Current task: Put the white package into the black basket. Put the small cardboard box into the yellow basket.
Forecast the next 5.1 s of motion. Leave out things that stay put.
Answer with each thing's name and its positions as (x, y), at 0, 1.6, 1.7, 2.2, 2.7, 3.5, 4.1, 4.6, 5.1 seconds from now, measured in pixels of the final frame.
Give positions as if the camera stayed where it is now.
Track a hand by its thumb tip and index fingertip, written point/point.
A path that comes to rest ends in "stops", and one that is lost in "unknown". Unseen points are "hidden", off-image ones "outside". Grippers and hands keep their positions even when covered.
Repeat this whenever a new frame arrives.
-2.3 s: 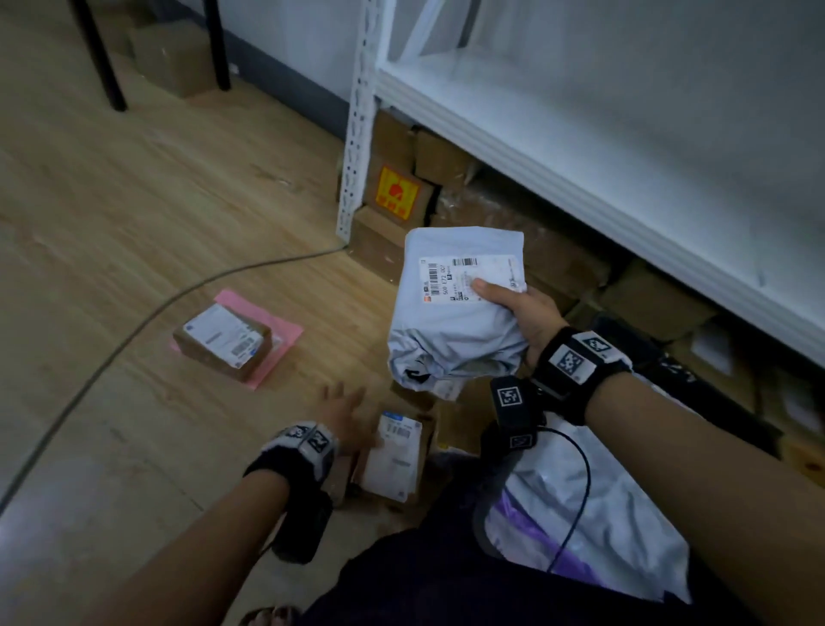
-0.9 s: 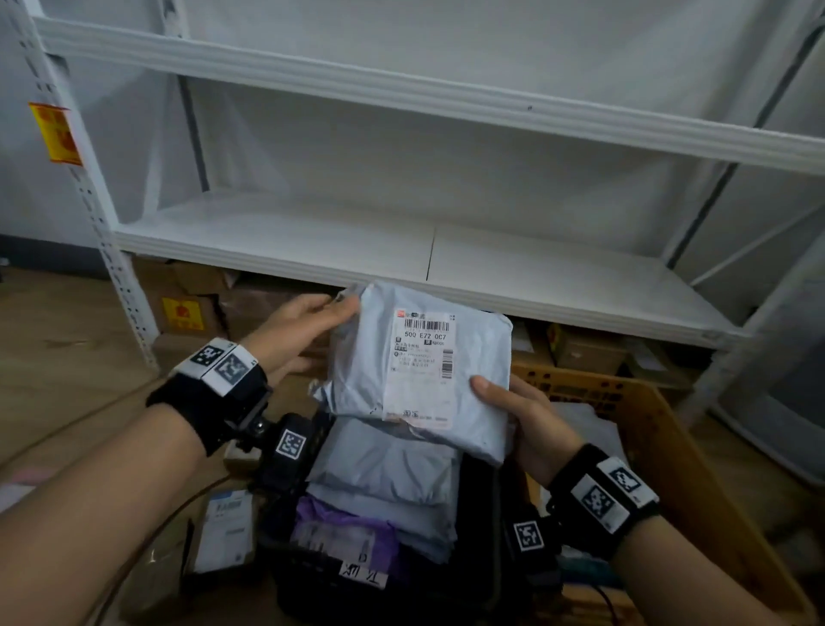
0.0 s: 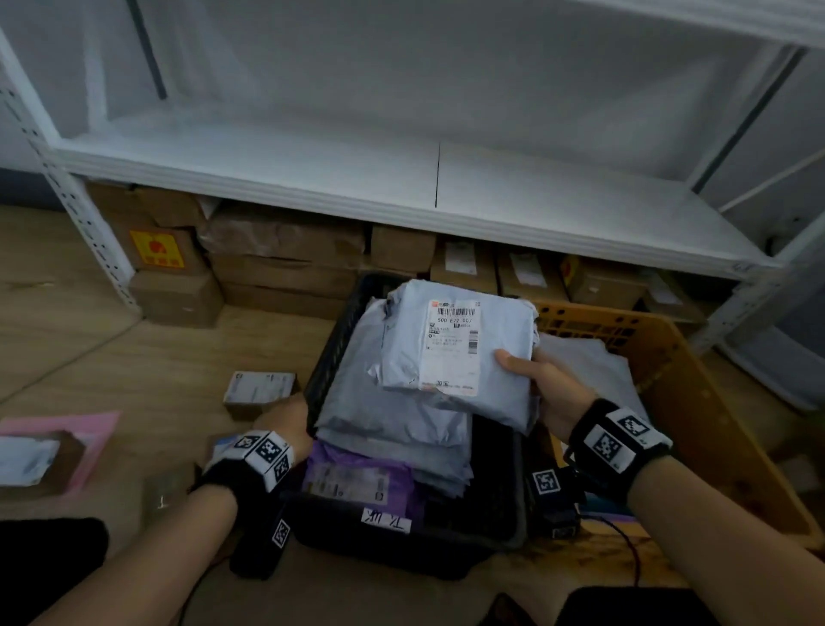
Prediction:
small white plastic package: (458, 351) (414, 509) (409, 511) (400, 493) (400, 493) (400, 493) (400, 493) (400, 493) (400, 518)
small cardboard box with yellowish tape: (277, 415) (277, 415) (277, 415) (277, 415) (272, 421) (327, 355) (412, 357) (503, 446) (497, 486)
left hand: (310, 430)/(307, 415) (383, 461)/(375, 458) (376, 445)/(378, 427) (195, 378)/(210, 361) (161, 380)/(170, 370) (317, 361)/(320, 336) (406, 372)/(393, 341) (431, 498)/(474, 456) (424, 482)/(462, 471)
right hand: (495, 355)/(491, 348) (424, 522)/(399, 452) (418, 509)/(408, 453) (251, 363)/(275, 375) (257, 410)/(295, 386) (331, 350)/(345, 322) (402, 350)/(402, 339) (484, 423)/(507, 397) (484, 462)/(485, 448)

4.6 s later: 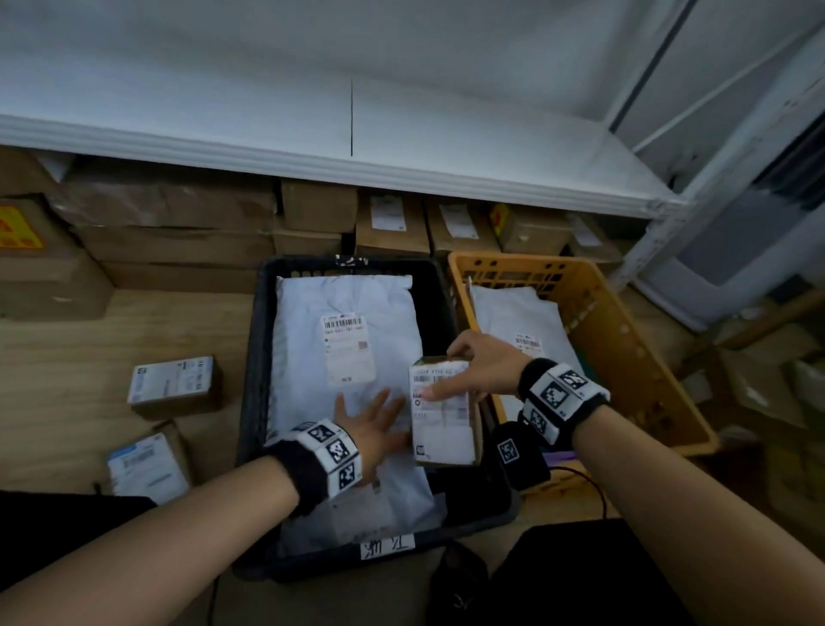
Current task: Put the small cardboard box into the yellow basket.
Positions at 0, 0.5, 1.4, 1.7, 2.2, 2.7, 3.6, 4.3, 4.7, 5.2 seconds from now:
small white plastic package: (361, 503) (345, 503) (352, 482) stops
small cardboard box with yellowish tape: (445, 412) (442, 449) (444, 474) stops
flat cardboard box with blue-topped label: (149, 467) (149, 467) (149, 467) (149, 467) (149, 467) (126, 449) (261, 295) (422, 259) (654, 302) (624, 387)
left hand: (377, 474)/(418, 423) (367, 460)/(406, 440) (335, 450)/(402, 421) (221, 405)/(253, 370) outside outside/(5, 388) (233, 336)/(196, 259) (390, 307)/(371, 245) (514, 376)/(504, 333) (521, 422)/(492, 385)
right hand: (423, 393)/(445, 361) (428, 429)/(428, 413) (415, 432)/(422, 413) (305, 346)/(321, 355) (87, 484)/(143, 423) (79, 480)/(166, 388) (285, 313)/(327, 274) (422, 273)/(450, 247) (656, 305)/(680, 304) (613, 406)/(636, 361)

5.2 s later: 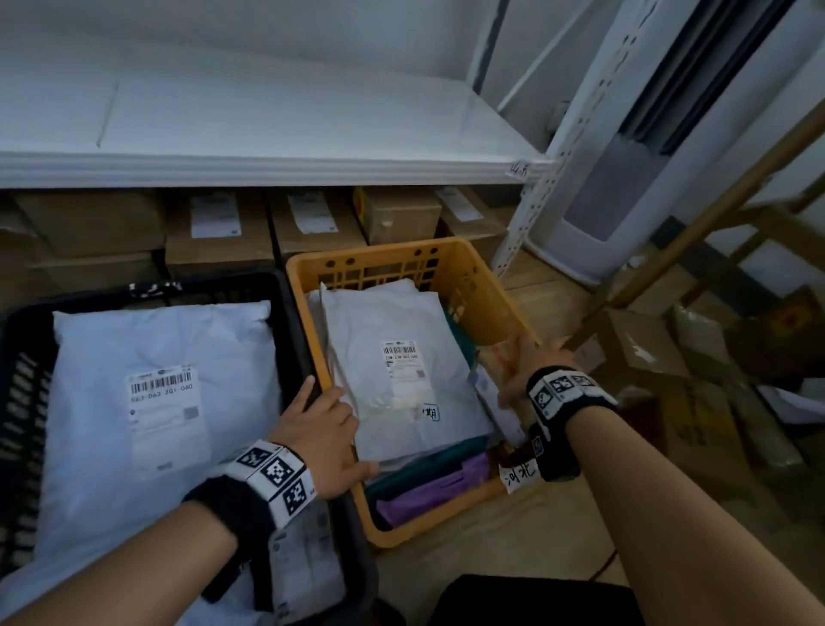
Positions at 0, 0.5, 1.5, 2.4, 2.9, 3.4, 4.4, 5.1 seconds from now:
flat cardboard box with blue-topped label: (503, 387) (502, 429) (487, 357) (499, 406) (504, 430) (516, 419) stops
left hand: (384, 463)/(357, 415) (380, 483)/(355, 438) (378, 485)/(359, 442) (379, 486)/(365, 434) (379, 484)/(367, 439) (378, 483)/(370, 436) outside outside
right hand: (500, 405)/(521, 347) (483, 394)/(467, 355) (336, 407)/(345, 368) unknown

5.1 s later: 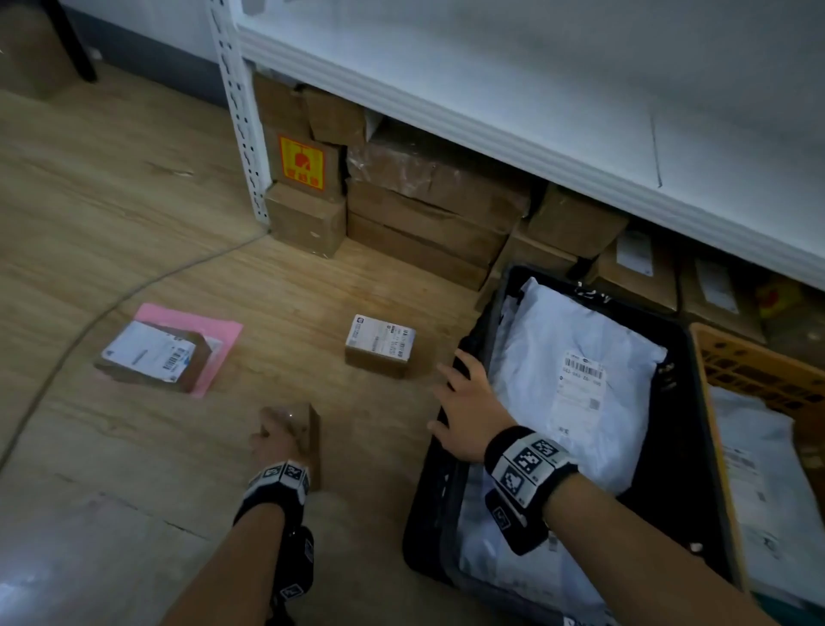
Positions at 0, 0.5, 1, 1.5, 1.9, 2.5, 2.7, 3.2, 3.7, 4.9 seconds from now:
small cardboard box with clear tape: (297, 441) (416, 317) (711, 411) (739, 424) (710, 417) outside outside (800, 434) (802, 436) (800, 447)
left hand: (305, 444)/(276, 435) (427, 339)/(369, 284) (633, 413)/(585, 337) (654, 412)/(618, 371) (658, 405)/(618, 378) outside/(807, 436) (752, 469)/(746, 401) (722, 460)/(736, 404) (712, 461)/(722, 408) (358, 370)/(356, 351)
right hand: (427, 421)/(434, 395) (453, 364)/(456, 339) (701, 389)/(634, 372) (747, 413)/(674, 396) (727, 403)/(674, 399) outside outside (776, 434)/(817, 423) (765, 451)/(804, 428) (449, 383)/(457, 345)

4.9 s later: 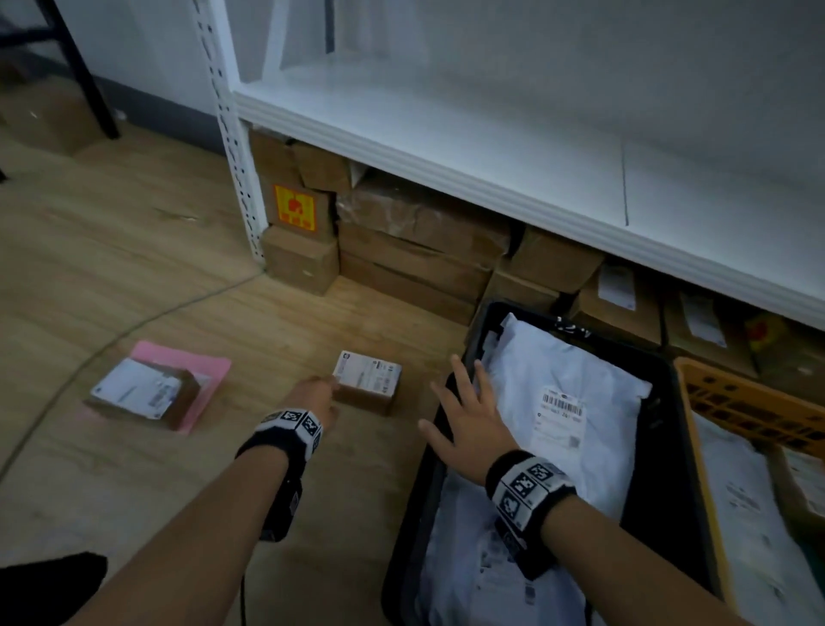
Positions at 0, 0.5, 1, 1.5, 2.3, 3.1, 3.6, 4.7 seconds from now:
small cardboard box with white label: (366, 379) (375, 379) (395, 317) (582, 421) (723, 405) outside outside outside
left hand: (336, 407)/(336, 388) (353, 391)/(369, 349) (415, 347)/(362, 318) (553, 431)/(517, 383) (659, 406)/(597, 362) (758, 574)/(748, 505) (799, 551)/(783, 540) (403, 372)/(413, 369)
right hand: (421, 421)/(432, 381) (429, 422)/(424, 389) (423, 432)/(428, 397) (596, 410)/(573, 394) (655, 444)/(708, 372) outside outside (477, 415)/(472, 402)

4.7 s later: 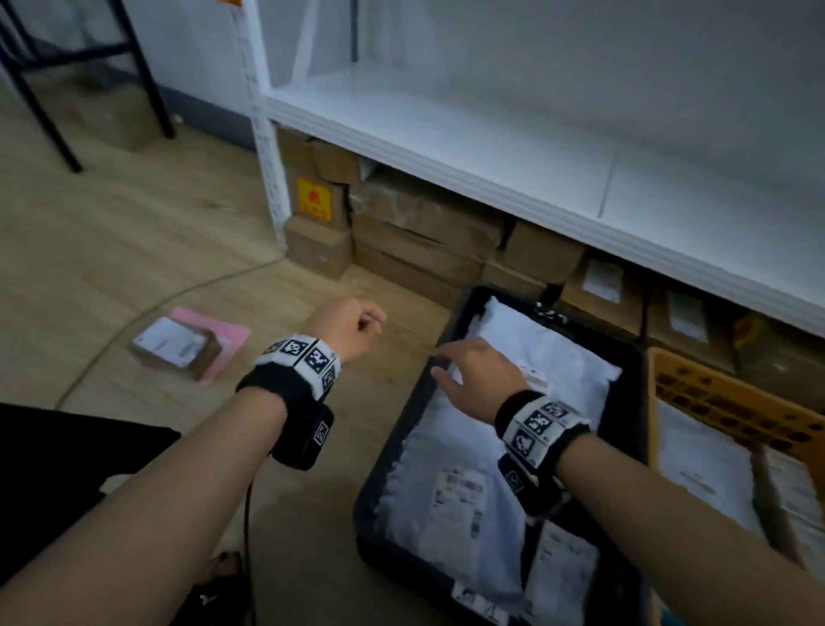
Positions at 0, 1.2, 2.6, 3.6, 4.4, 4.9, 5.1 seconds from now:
cardboard box with large white and blue label: (175, 347) (314, 399) (468, 360) (597, 449) (570, 518) outside outside
pink mailer: (217, 336) (343, 411) (351, 432) (351, 432) (351, 432) (351, 432) hidden
left hand: (376, 325)/(386, 324) (346, 440)/(332, 420) (451, 363)/(424, 305) (403, 451)/(418, 392) (400, 454)/(416, 394) (563, 515)/(563, 447) (653, 541)/(647, 462)
right hand: (436, 367)/(437, 359) (388, 391)/(387, 397) (465, 397)/(451, 389) (602, 448)/(606, 465) (553, 511)/(586, 470) outside outside

